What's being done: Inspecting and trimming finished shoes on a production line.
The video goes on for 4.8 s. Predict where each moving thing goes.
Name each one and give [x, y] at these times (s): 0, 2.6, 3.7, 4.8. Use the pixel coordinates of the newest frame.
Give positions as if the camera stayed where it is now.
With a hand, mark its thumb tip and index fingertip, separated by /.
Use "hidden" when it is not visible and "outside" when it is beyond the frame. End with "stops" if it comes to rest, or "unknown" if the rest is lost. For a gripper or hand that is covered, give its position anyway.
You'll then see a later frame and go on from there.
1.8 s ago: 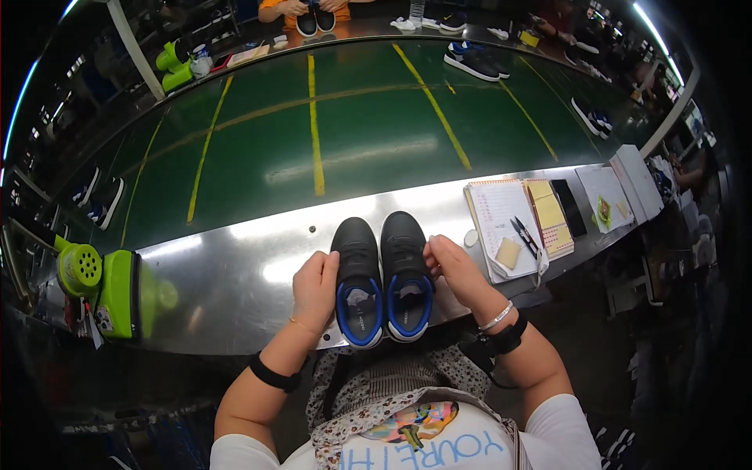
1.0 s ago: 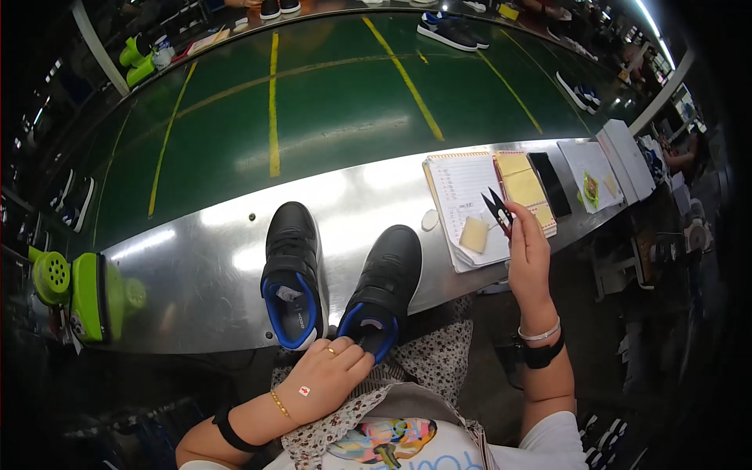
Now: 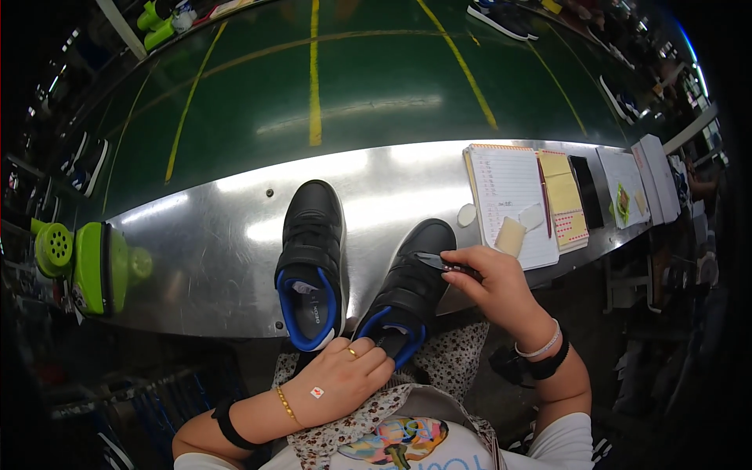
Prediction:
black sneaker with blue lining: [311, 266] [311, 266] [308, 258] [311, 240]
black sneaker with blue lining: [408, 291] [389, 250] [407, 250] [405, 236]
black thread snips: [444, 264] [517, 213] [547, 225] [547, 225]
left hand: [374, 382]/[385, 368] [393, 358]/[397, 336] [300, 303]/[307, 265] [318, 325]/[286, 261]
right hand: [447, 277]/[448, 257] [514, 232]/[521, 210] [423, 287]/[404, 261] [397, 322]/[427, 263]

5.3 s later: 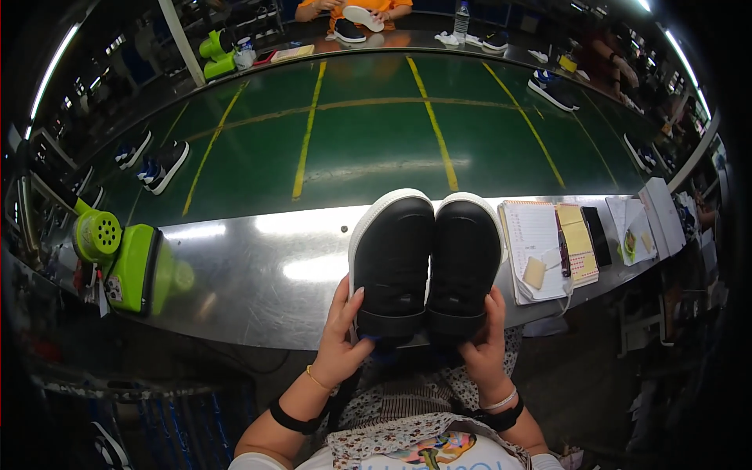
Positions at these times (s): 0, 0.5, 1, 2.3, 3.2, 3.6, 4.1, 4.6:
black sneaker with blue lining: [391, 268] [377, 295] [376, 295] [395, 255] [364, 260] stops
black sneaker with blue lining: [463, 270] [444, 288] [446, 290] [456, 261] [442, 260] [320, 263] [325, 312] [319, 312]
small white oval eraser: [499, 256] [499, 256] [499, 256] [499, 256] [499, 256] [494, 256] [489, 255] [399, 288]
left hand: [369, 338]/[363, 288] [367, 309]/[348, 277] [351, 294]/[359, 279] [363, 259]/[393, 249] [453, 360]/[431, 250] [331, 316]/[332, 254] [330, 359]/[324, 295] [338, 366]/[311, 289]
right hand: [454, 339]/[483, 295] [458, 320]/[476, 281] [476, 298]/[468, 276] [476, 260]/[444, 251] [474, 260]/[431, 251] [491, 255]/[482, 242] [494, 252]/[491, 246] [410, 286]/[418, 282]

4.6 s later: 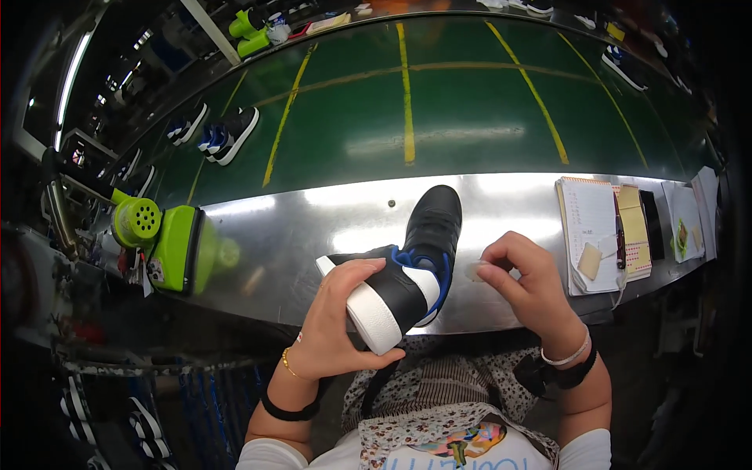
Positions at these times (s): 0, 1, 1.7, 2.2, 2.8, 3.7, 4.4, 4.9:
black sneaker with blue lining: [385, 294] [373, 303] [358, 303] [352, 305] [342, 304] [329, 304] [323, 306] [317, 307]
small white oval eraser: [475, 271] [397, 337] [382, 343] [368, 337] [351, 335] [319, 329] [356, 362] [305, 342]
left hand: [400, 352]/[379, 269] [401, 363]/[371, 298] [392, 368]/[342, 282] [382, 365]/[332, 279] [370, 365]/[322, 280] [359, 365]/[314, 281] [349, 367]/[304, 285] [342, 368]/[297, 287]
right hand: [484, 269]/[492, 265] [403, 330]/[420, 325] [390, 336]/[410, 337] [376, 335]/[395, 337] [367, 334]/[383, 335] [345, 330]/[358, 331] [370, 357]/[381, 357] [337, 348]/[326, 320]

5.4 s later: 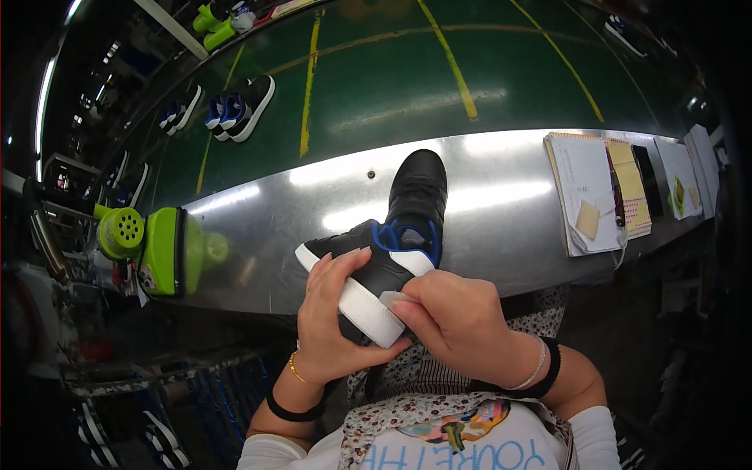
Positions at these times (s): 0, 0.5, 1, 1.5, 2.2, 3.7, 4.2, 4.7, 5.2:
black sneaker with blue lining: [374, 276] [364, 279] [354, 278] [344, 277] [344, 282] [312, 288] [325, 290] [237, 323] [491, 272]
small white oval eraser: [392, 300] [395, 321] [367, 308] [349, 301] [364, 325] [306, 317] [358, 349] hidden hidden
left hand: [403, 340]/[357, 255] [395, 342]/[346, 260] [385, 340]/[335, 259] [376, 334]/[322, 255] [373, 346]/[323, 268] [358, 355]/[306, 283] [354, 353]/[301, 281] [247, 422]/[173, 325] [409, 413]/[404, 397]
right hand: [401, 315]/[409, 307] [396, 325]/[404, 320] [374, 318]/[386, 315] [358, 309]/[367, 308] [367, 326]/[384, 323] [324, 322]/[339, 317] [368, 337]/[383, 333] [486, 262]/[495, 232] [544, 279]/[465, 243]

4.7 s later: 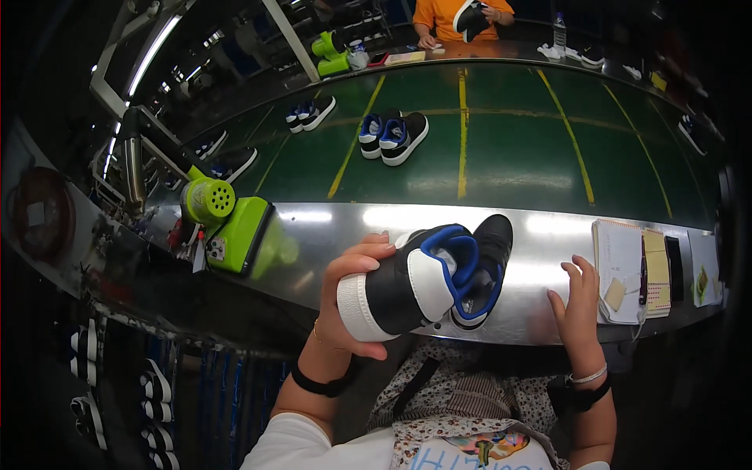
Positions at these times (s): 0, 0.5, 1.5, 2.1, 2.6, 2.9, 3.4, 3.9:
black sneaker with blue lining: [485, 268] [485, 268] [472, 285] [582, 164] [581, 147] [601, 134] stops
black sneaker with blue lining: [409, 282] [560, 299] [518, 269] [544, 221] [616, 157] [632, 144] stops
black sneaker with blue lining: [377, 133] [377, 133] [377, 133] [377, 133] [380, 127] [379, 129] [419, 237] [413, 276]
black sneaker with blue lining: [404, 137] [404, 137] [404, 137] [404, 137] [406, 140] [406, 139] [464, 265] [468, 290]
left hand: [385, 369]/[371, 261] [500, 389]/[521, 350] [435, 325]/[440, 300] [375, 213]/[374, 197] [393, 174]/[393, 149] [403, 175]/[395, 159] [450, 337]/[441, 302] [420, 294]/[413, 258]
right hand: [555, 296]/[566, 273] [597, 299]/[549, 274] [479, 345]/[495, 317] [631, 216]/[590, 184] [590, 178]/[603, 158] [582, 191]/[585, 160] [517, 313]/[503, 295] [471, 316]/[497, 288]

